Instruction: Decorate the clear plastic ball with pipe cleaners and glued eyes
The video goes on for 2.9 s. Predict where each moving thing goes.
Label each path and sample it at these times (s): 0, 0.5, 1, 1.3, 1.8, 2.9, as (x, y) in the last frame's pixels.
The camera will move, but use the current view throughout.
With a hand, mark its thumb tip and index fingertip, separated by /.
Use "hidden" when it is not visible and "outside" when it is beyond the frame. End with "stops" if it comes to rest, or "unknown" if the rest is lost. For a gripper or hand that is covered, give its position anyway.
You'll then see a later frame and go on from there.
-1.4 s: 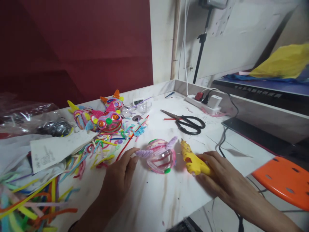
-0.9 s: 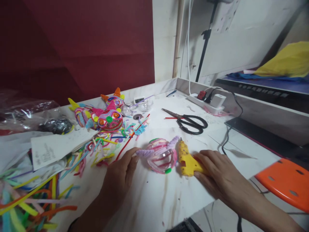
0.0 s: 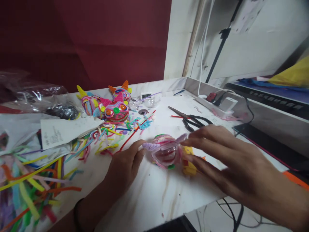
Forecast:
left hand: (143, 149)/(146, 143) (143, 150)/(148, 146) (143, 150)/(148, 149) (143, 150)/(147, 148) (144, 150)/(148, 146) (144, 150)/(146, 142)
right hand: (192, 156)/(179, 148) (155, 145)/(158, 150) (155, 144)/(156, 149) (156, 144)/(156, 149) (164, 138)/(163, 143) (172, 136)/(167, 141)

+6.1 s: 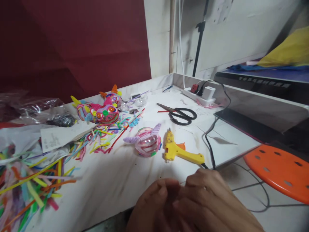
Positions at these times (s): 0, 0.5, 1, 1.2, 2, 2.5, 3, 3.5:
clear plastic ball with pink pipe cleaners and purple horns: (147, 142) (147, 142) (147, 142) (147, 142) (147, 142) (147, 142) (145, 142) (141, 134)

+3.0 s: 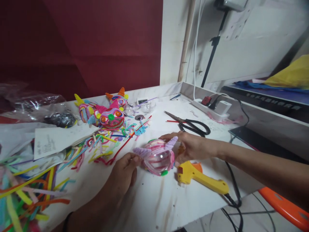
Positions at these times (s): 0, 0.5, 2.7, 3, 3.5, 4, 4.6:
yellow hot glue gun: (194, 174) (194, 174) (194, 174) (186, 166) (182, 146) (194, 70) (178, 111)
clear plastic ball with pink pipe cleaners and purple horns: (158, 157) (153, 147) (143, 135) stops
left hand: (141, 157)/(139, 166) (137, 146)/(136, 153) (125, 136)/(126, 144) (124, 146)/(125, 150) (150, 155)/(152, 160) (147, 142)/(150, 149) (147, 142)/(149, 150)
right hand: (174, 165)/(159, 142) (168, 156)/(154, 136) (160, 132)/(154, 122) (190, 173)/(189, 165) (198, 155)/(192, 154) (190, 94)/(198, 84) (178, 127)/(179, 133)

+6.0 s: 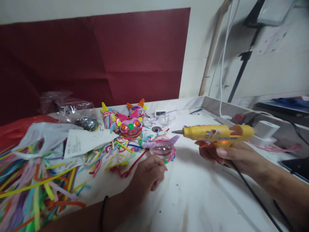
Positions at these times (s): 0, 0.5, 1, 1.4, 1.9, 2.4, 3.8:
yellow hot glue gun: (220, 135) (223, 133) (221, 135) (222, 134) (220, 136) (218, 135) (209, 139)
left hand: (165, 166)/(162, 171) (141, 142)/(140, 146) (145, 140)/(143, 144) (147, 140)/(146, 144) (145, 140)/(144, 143) stops
right hand: (216, 150)/(204, 150) (220, 149)/(206, 147) (217, 150)/(204, 148) (218, 149)/(202, 145) (215, 150)/(201, 148) (212, 149)/(200, 146) (206, 151)/(204, 155)

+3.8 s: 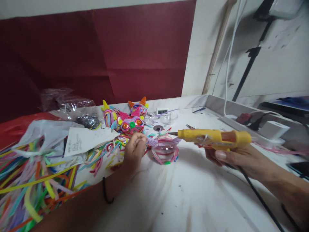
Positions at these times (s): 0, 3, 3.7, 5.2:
yellow hot glue gun: (216, 139) (182, 161) (180, 161) (182, 163)
right hand: (213, 152)/(210, 156) (191, 170)/(180, 157) (189, 168)/(180, 158) (192, 171)/(182, 159)

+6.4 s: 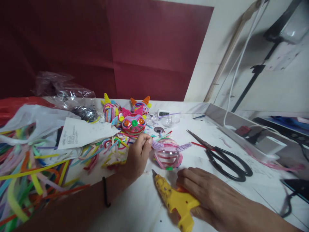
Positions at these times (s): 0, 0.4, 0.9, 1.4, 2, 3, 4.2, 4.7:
left hand: (150, 140)/(151, 143) (150, 141)/(151, 143) (150, 141)/(150, 144) (151, 141)/(151, 144) (151, 141)/(152, 145) (154, 146)/(156, 149) (154, 148)/(148, 152) (154, 147)/(153, 149)
right hand: (185, 210)/(178, 193) (188, 169)/(178, 162) (166, 144)/(162, 146) stops

